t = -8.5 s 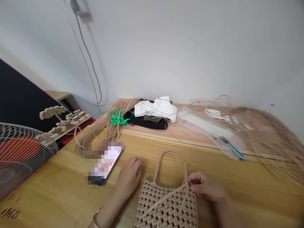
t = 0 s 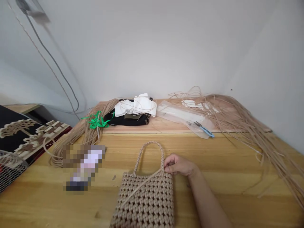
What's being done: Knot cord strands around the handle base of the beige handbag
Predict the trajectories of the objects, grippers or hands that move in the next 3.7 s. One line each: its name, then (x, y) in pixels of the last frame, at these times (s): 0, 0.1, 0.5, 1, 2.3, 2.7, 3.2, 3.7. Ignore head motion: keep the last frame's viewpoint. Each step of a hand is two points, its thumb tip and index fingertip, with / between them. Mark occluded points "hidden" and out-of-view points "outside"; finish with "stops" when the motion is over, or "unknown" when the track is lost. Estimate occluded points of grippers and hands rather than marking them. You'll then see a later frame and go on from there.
beige woven handbag: (146, 198) (152, 200) (151, 204) (148, 205) (143, 202) (138, 219) outside (138, 213)
right hand: (162, 167)/(162, 170) (162, 168)/(162, 171) (161, 169)/(162, 172) (162, 172)/(163, 173) (160, 177)/(160, 182) (162, 183)/(162, 191) (172, 207)/(166, 216) outside

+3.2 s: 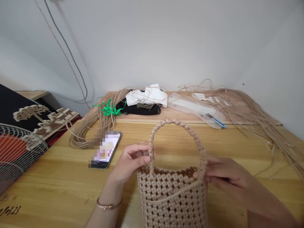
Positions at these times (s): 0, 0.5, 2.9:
beige woven handbag: (173, 198) (176, 180) (166, 225)
left hand: (150, 159)/(150, 150) (157, 143)/(155, 137) (168, 165)/(179, 149)
right hand: (203, 178)/(196, 185) (176, 205)/(175, 219) (207, 210)/(197, 218)

